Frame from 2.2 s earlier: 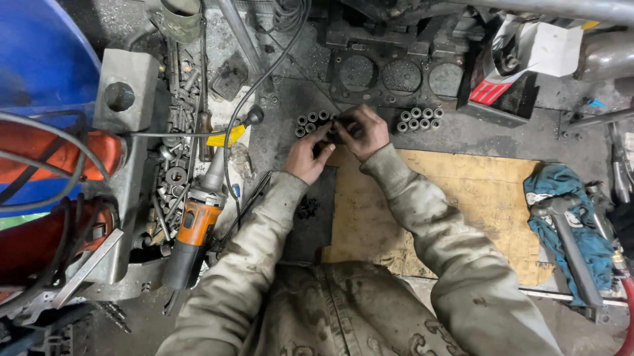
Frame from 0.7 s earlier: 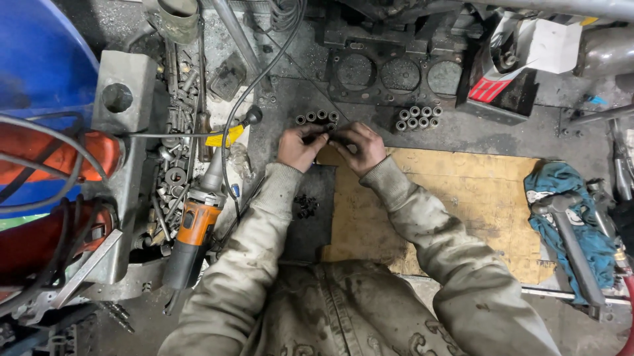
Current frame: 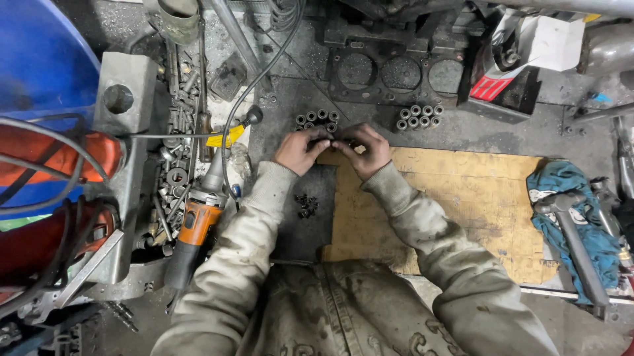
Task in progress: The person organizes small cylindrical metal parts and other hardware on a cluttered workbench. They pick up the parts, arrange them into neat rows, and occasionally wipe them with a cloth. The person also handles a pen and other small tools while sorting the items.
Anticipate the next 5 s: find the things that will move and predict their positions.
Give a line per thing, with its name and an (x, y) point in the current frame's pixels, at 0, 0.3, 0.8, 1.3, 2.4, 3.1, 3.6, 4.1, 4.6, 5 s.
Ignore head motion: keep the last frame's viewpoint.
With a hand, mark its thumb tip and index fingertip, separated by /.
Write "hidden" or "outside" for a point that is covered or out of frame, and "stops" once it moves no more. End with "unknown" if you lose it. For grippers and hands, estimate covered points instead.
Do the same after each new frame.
handful of small dark valve keepers: (313, 143) (314, 146) hidden hidden (295, 178) (295, 172) (299, 174) (291, 171) (282, 164) (291, 166)
left hand: (327, 144)/(328, 138) (326, 144)/(322, 133) (298, 200)/(295, 187) (287, 209)/(296, 194) (313, 178)/(308, 169) (316, 167)/(315, 160) (317, 169)/(314, 163) (309, 166)/(304, 163) (304, 156)/(291, 137) (310, 160)/(302, 141)
right hand: (336, 145)/(342, 135) (337, 148)/(337, 139) (338, 131)/(338, 122) (339, 136)/(334, 126) (339, 138)/(333, 127) (330, 171)/(331, 163) (340, 121)/(342, 113) (329, 126)/(327, 114) (321, 131)/(319, 119) (319, 165)/(319, 152)

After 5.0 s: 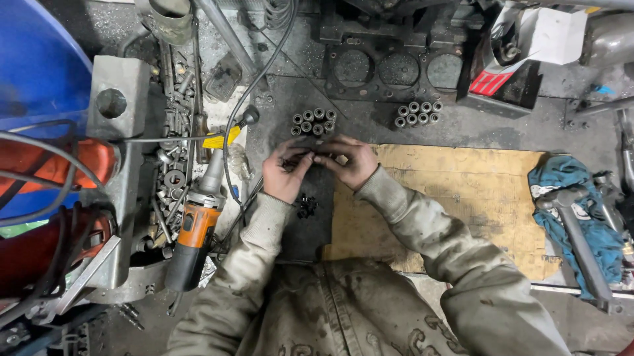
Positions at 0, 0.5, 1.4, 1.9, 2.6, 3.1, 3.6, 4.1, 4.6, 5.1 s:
handful of small dark valve keepers: (290, 163) hidden hidden hidden hidden (288, 188) hidden hidden hidden hidden
small metal valve keeper: hidden hidden hidden hidden (313, 175) (313, 170) (318, 151) hidden hidden hidden
left hand: (310, 157)/(302, 138) (312, 161)/(312, 147) (295, 205)/(293, 193) (298, 203)/(295, 189) (311, 187)/(304, 170) (307, 176)/(303, 168) (308, 173)/(304, 161) (306, 207)/(300, 189) (302, 206)/(298, 187) (304, 194)/(301, 181)
right hand: (318, 161)/(319, 149) (322, 160)/(326, 153) (332, 112)/(337, 96) (320, 180)/(320, 170) (318, 177)/(313, 174) (318, 172)/(313, 171) (323, 153)/(320, 151) (316, 111)/(322, 104) (317, 113)/(322, 105) (322, 109)/(323, 93)

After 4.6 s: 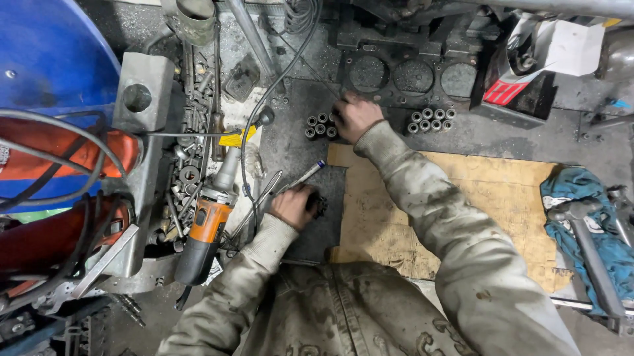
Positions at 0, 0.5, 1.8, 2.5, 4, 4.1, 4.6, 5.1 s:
left hand: (314, 208)/(310, 190) (318, 196)/(316, 183) (317, 182)/(313, 172) (320, 198)/(317, 186) (311, 171)/(299, 143) (313, 171)/(302, 142) (314, 217)/(311, 197) (314, 210)/(308, 197)
right hand: (334, 117)/(340, 109) (339, 114)/(340, 99) (329, 187)/(331, 178) (319, 132)/(317, 120) (319, 170)/(326, 164) (320, 168)/(326, 163) (310, 128)/(317, 120) (310, 129)/(310, 108)

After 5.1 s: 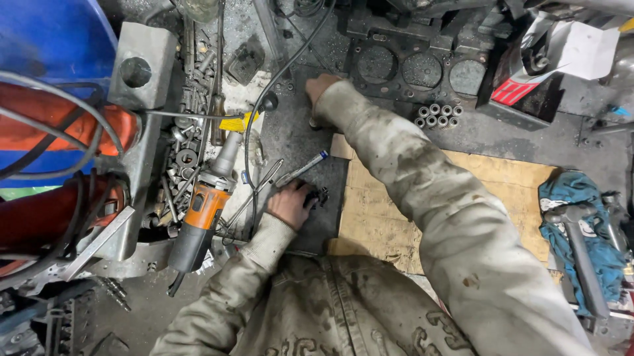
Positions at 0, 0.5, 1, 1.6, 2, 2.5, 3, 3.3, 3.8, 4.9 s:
handful of small dark valve keepers: hidden (296, 190) (298, 196) hidden hidden hidden hidden (305, 200) (306, 193) (293, 177)
left hand: (314, 201)/(308, 188) (313, 184)/(312, 179) (315, 189)/(311, 183) (306, 204)/(306, 187) (301, 201)/(302, 186) (304, 201)/(303, 188) (311, 201)/(305, 189) (325, 197)/(319, 190) (326, 192)/(323, 182) (311, 174)/(298, 165)
right hand: (315, 119)/(316, 97) (325, 191)/(324, 179) (328, 180)/(331, 173) (326, 115)/(329, 107) (332, 130)/(334, 126) (337, 167)/(336, 161) (335, 190)/(335, 184) (337, 185)/(338, 180) (338, 177)/(339, 168) (328, 146)/(325, 129)

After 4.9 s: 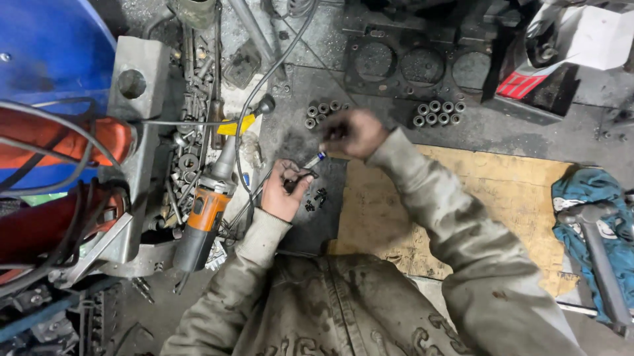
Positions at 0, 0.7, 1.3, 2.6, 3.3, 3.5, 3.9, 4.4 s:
handful of small dark valve keepers: (290, 184) hidden hidden (295, 169) (293, 167) (293, 167) (298, 170) hidden
left hand: (308, 180)/(295, 172) (309, 209)/(301, 197) (306, 220)/(305, 202) (314, 160)/(307, 150) (311, 154)/(309, 151) (310, 155)/(308, 151) (312, 156)/(309, 153) (316, 172)/(310, 166)
right hand: (323, 152)/(320, 134) (326, 129)/(323, 118) (317, 123)/(321, 114) (320, 160)/(321, 151) (324, 160)/(325, 148) (323, 161)/(324, 149) (323, 160)/(325, 151) (308, 119)/(309, 111)

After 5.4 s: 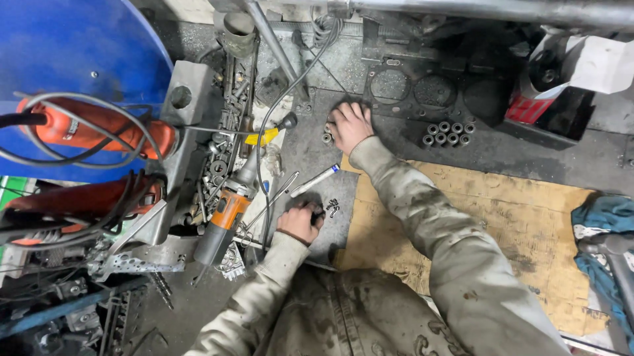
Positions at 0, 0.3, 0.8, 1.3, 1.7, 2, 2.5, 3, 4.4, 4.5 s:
handful of small dark valve keepers: hidden hidden hidden (314, 216) (342, 222) (364, 213) hidden hidden hidden hidden
left hand: (318, 220)/(316, 209) (320, 223)/(316, 210) (316, 225)/(309, 207) (329, 215)/(331, 211) (360, 220)/(363, 220) (384, 213)/(385, 211) (340, 225)/(328, 206) (332, 220)/(326, 209) (348, 218)/(347, 206) (344, 221)/(342, 207)
right hand: (328, 129)/(331, 120) (327, 126)/(334, 118) (336, 126)/(341, 114) (334, 225)/(336, 213) (367, 230)/(372, 221) (402, 208)/(403, 201) (435, 146)/(445, 141) (437, 144)/(451, 128) (458, 155)/(463, 151) (461, 146)/(467, 143)

